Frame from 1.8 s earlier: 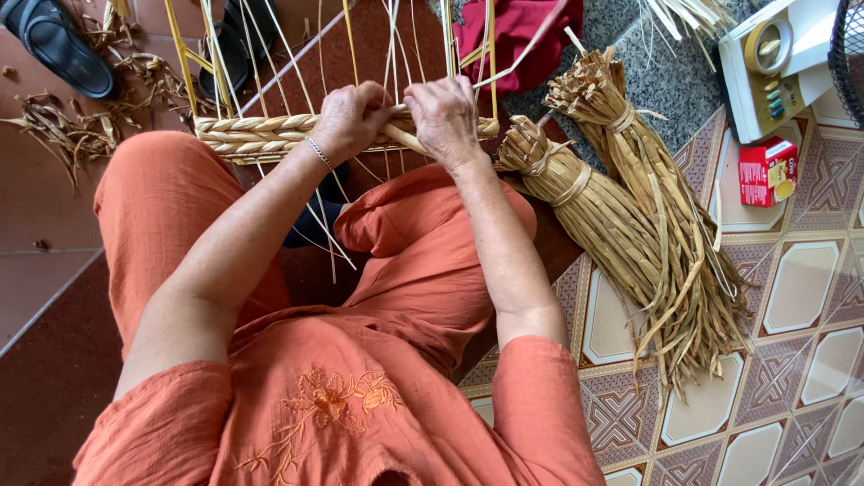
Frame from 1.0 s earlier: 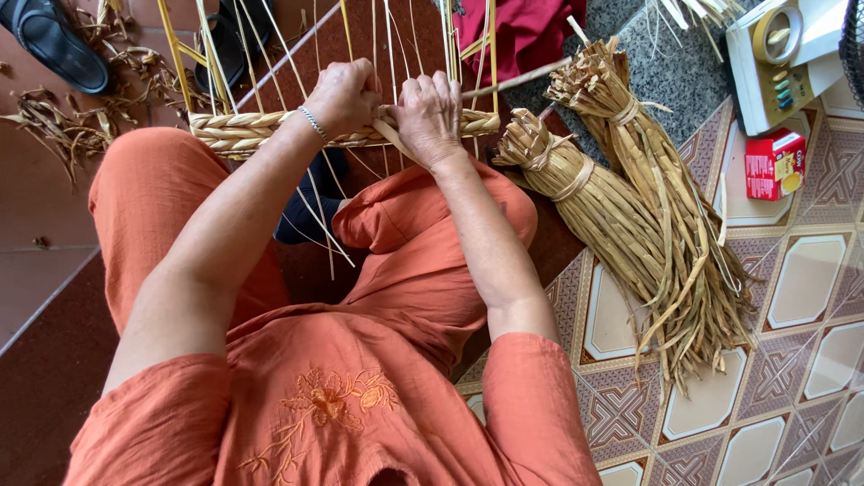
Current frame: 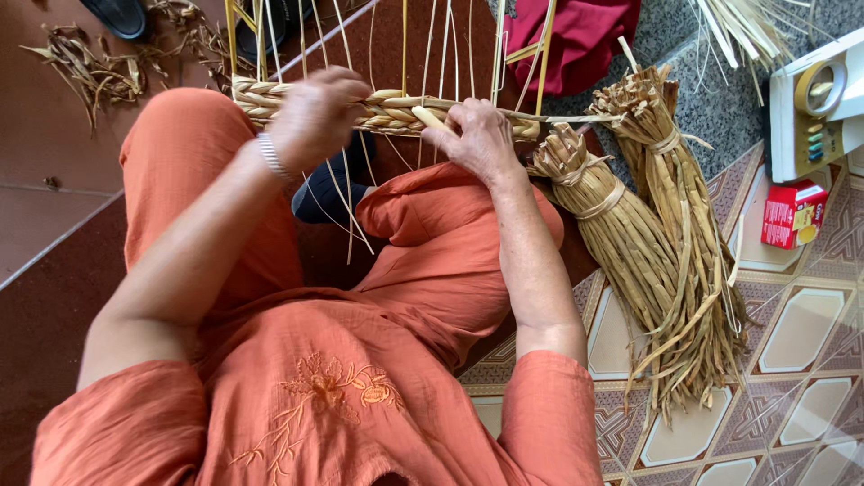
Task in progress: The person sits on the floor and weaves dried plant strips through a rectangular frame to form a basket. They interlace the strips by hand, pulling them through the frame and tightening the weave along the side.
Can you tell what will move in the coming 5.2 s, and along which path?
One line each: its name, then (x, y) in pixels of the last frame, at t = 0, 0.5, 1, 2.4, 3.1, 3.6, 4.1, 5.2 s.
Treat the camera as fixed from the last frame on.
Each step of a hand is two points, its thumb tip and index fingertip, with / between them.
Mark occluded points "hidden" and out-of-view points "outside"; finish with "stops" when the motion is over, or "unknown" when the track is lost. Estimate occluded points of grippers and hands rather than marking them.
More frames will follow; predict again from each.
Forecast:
short dried plant strip: (540, 119) (539, 117) (551, 98) (446, 48) (437, 46) (523, 82) hidden hidden
left hand: (358, 106)/(364, 95) (398, 119)/(394, 104) (418, 91)/(418, 51) (442, 103)/(439, 99) (434, 89)/(431, 68) (446, 116)/(447, 102) (452, 106)/(439, 104) (461, 120)/(460, 105)
right hand: (425, 134)/(454, 137) (438, 118)/(452, 123) (473, 133)/(478, 116) (467, 82)/(466, 79) (462, 112)/(473, 120) (477, 138)/(484, 129) (535, 86)/(531, 70) (472, 87)/(465, 70)

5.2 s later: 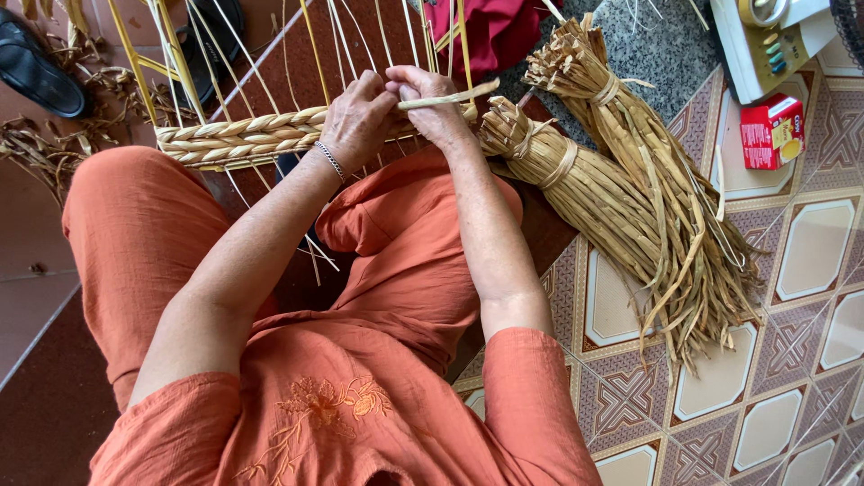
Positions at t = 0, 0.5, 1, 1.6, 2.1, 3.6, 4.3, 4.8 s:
rectangular yellow basket frame with woven side: (311, 84) (311, 81) (311, 81) (312, 83) (309, 89) (270, 18) (251, 11) (259, 82)
dried tan plant strip: hidden hidden hidden hidden hidden outside outside (165, 134)
left hand: (395, 116)/(390, 102) (377, 88)/(362, 73) (384, 101)/(389, 94) (386, 92)/(382, 89) (220, 59)/(211, 41) outside outside (280, 224)/(295, 192)
right hand: (399, 81)/(387, 67) (388, 94)/(387, 88) (397, 89)/(388, 86) (405, 106)/(424, 104) (420, 107)/(455, 100) (419, 99)/(435, 90) (400, 101)/(415, 85) (340, 183)/(326, 176)

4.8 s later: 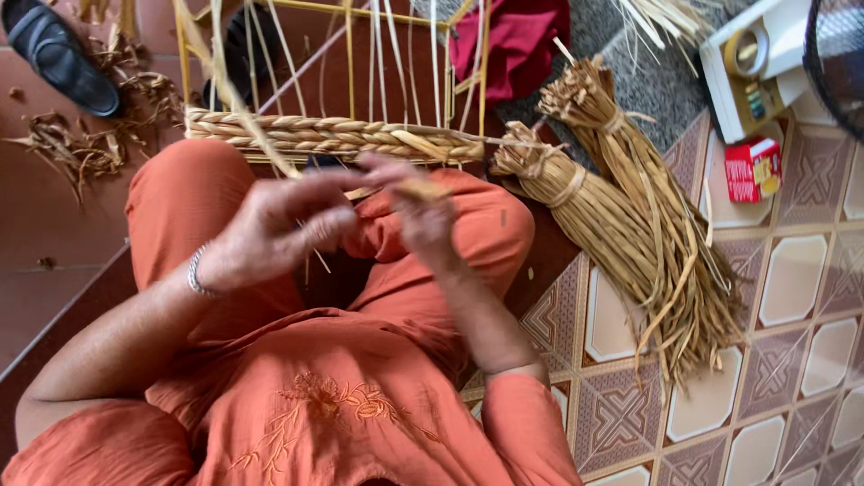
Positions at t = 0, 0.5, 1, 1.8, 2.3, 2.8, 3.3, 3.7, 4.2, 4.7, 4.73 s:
dried tan plant strip: (250, 124) (409, 136) (503, 143) (502, 147) (506, 164) (516, 176) (527, 206) (528, 209) (526, 209) (493, 183) (493, 183)
left hand: (346, 216)/(361, 188) (389, 114)/(391, 106) (406, 127)/(401, 121) (408, 116)/(403, 109) (407, 116)/(398, 90) (425, 130)/(421, 116) (418, 116)/(411, 106) (427, 124)/(424, 115) (427, 124)/(425, 114) (154, 5)/outside outside

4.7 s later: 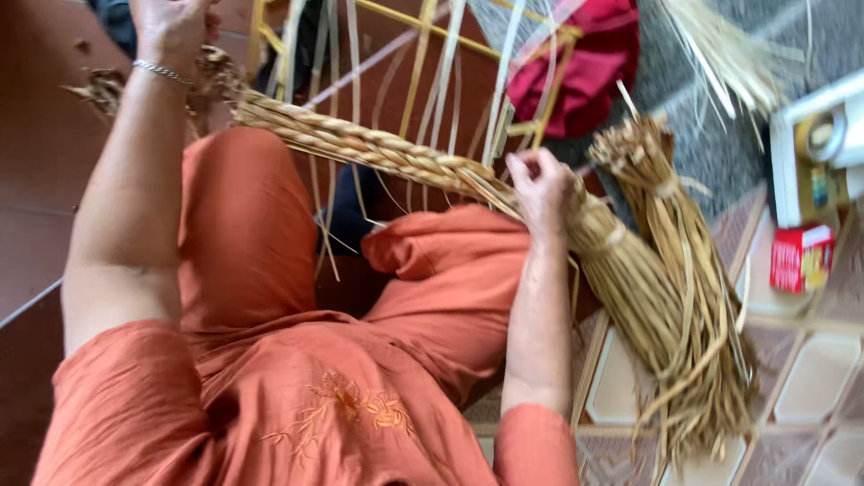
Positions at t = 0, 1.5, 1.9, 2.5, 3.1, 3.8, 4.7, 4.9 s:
rectangular yellow basket frame with woven side: (398, 94) (386, 79) (386, 79) (340, 115) (340, 137) stops
long dried tan plant strip: hidden outside (460, 135) (651, 336) (594, 258) (574, 239) stops
left hand: outside (202, 127)/(199, 120) (329, 219)/(335, 193) (221, 147)/(168, 95) (427, 190)/(426, 175) (424, 205)/(419, 197) (424, 175)/(426, 141) (426, 177)/(424, 153)
right hand: (510, 156)/(519, 161) (378, 156)/(373, 143) (589, 255)/(598, 245) outside (468, 177)/(475, 182) (433, 187)/(448, 185) (464, 218)/(482, 216) (483, 217)/(484, 214)

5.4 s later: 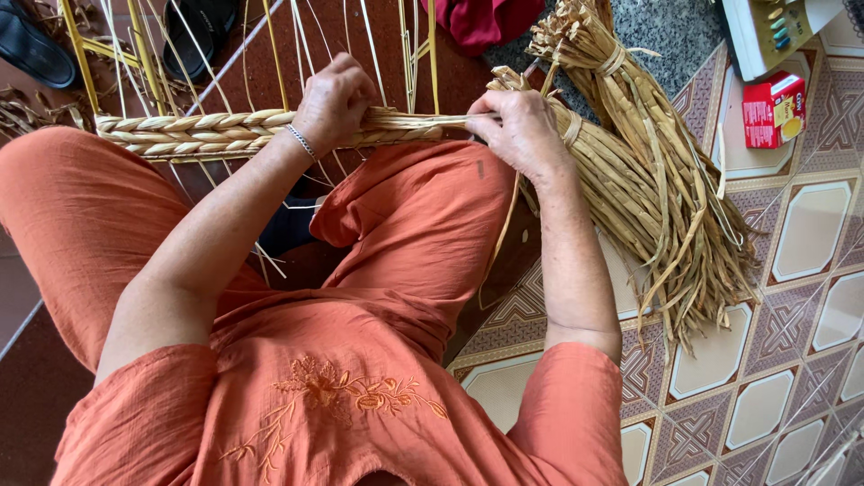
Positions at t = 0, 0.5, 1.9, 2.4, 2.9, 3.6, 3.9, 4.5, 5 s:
dried tan plant strip: (513, 189) hidden hidden hidden (487, 108) hidden hidden hidden (492, 122)
long dried tan plant strip: (520, 128) (544, 136) (545, 139) (542, 143) (520, 135) (519, 145) (520, 147) (522, 144) (534, 142)
left hand: (365, 94)/(367, 96) (379, 103)/(377, 101) (386, 89)/(377, 100) (391, 87)/(367, 92) outside (376, 117)/(371, 111) (386, 96)/(374, 78) (382, 103)/(377, 95) (382, 104)/(384, 81)
right hand: (464, 122)/(470, 120) outside (445, 78)/(470, 46) (457, 115)/(462, 111) (484, 108)/(490, 94) (394, 105)/(418, 95) (413, 121)/(428, 118) (430, 122)/(448, 131) (529, 122)/(555, 126)

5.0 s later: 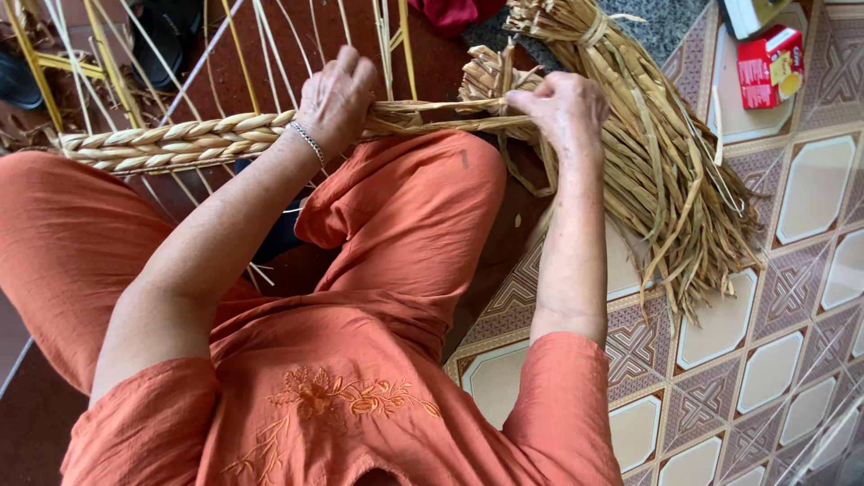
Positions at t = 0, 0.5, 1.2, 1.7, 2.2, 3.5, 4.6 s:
dried tan plant strip: (473, 105) (458, 107) (506, 152) stops
long dried tan plant strip: (520, 121) (508, 124) (528, 34) (644, 2) (338, 7) (455, 4) (446, 54)
left hand: (361, 96)/(360, 71) (365, 84)/(372, 87) (379, 98)/(370, 88) (382, 95)/(375, 84) (352, 61)/(344, 61) (376, 101)/(372, 91) (375, 85)/(368, 71)
right hand: (512, 100)/(540, 103) (476, 127)/(478, 116) (652, 12)/outside outside outside (393, 87)/(416, 81) (437, 127)/(466, 119)

